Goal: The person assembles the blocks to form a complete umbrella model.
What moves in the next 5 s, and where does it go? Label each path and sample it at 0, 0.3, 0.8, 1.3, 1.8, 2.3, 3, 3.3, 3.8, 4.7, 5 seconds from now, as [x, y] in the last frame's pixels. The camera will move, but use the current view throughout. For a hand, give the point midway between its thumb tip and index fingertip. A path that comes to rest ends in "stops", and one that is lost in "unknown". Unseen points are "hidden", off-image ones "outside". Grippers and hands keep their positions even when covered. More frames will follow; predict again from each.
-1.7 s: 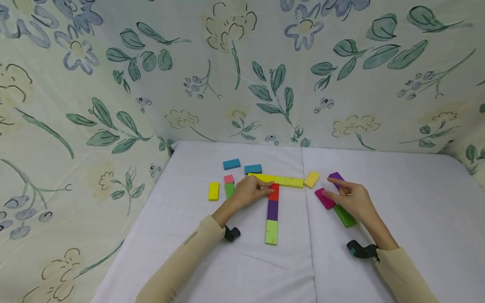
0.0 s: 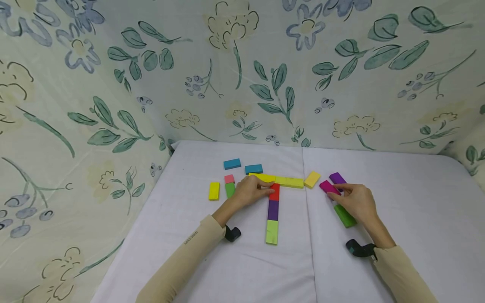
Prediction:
magenta block: [329, 189] [329, 188] [326, 170] [312, 161] [307, 162] stops
bright purple block: [337, 179] [337, 179] [337, 179] [337, 179] [337, 179] [337, 179] [337, 179] [337, 179] [340, 181] [334, 167] [315, 159]
right hand: [338, 192] [338, 191] [334, 173] [321, 164] [315, 164] [314, 164] [337, 165] [344, 175] [349, 183] [342, 171] [322, 161]

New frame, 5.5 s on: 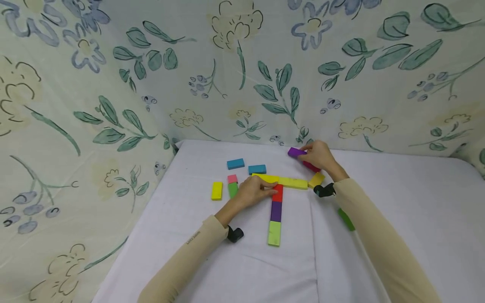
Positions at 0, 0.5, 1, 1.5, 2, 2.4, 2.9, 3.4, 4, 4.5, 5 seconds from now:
green block: [346, 220] [346, 220] [346, 220] [346, 220] [346, 220] [346, 220] [346, 220] [346, 220] [346, 220] [348, 218] [339, 208]
right hand: [304, 155] [300, 156] [299, 158] [300, 158] [301, 157] [302, 157] [303, 154] [325, 168] [354, 208] [352, 218] [344, 210]

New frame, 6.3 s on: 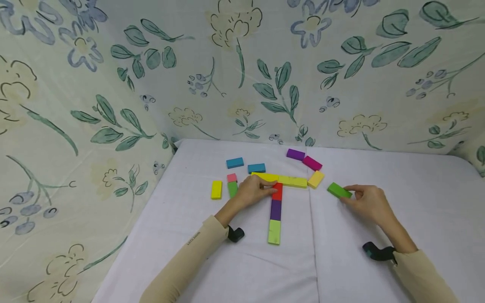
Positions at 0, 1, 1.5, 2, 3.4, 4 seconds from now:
green block: [339, 192] [286, 145] [274, 149] [275, 152] stops
right hand: [350, 195] [294, 146] [280, 149] [281, 151] [296, 146] [308, 157]

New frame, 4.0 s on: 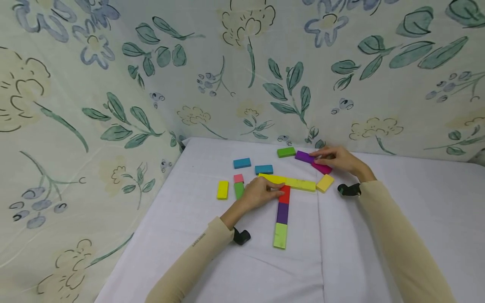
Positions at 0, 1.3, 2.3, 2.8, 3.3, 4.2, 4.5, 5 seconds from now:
blue block: [264, 169] [266, 169] [265, 168] [266, 163] [270, 155] stops
left hand: [288, 190] [273, 170] [268, 168] [269, 163] [274, 156] stops

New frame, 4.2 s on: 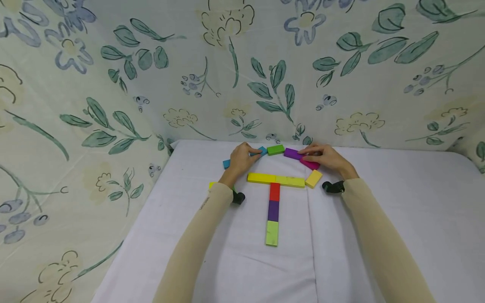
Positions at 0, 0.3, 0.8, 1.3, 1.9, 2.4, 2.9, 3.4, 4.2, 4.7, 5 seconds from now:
blue block: [227, 164] [227, 164] [227, 164] [227, 164] [232, 163] [237, 161] [241, 165] [242, 165] [242, 166] [247, 166] [247, 165]
left hand: [265, 154] [265, 154] [264, 153] [241, 154] [236, 164] [240, 162] [247, 165] [244, 164] [247, 167] [251, 167] [252, 166]

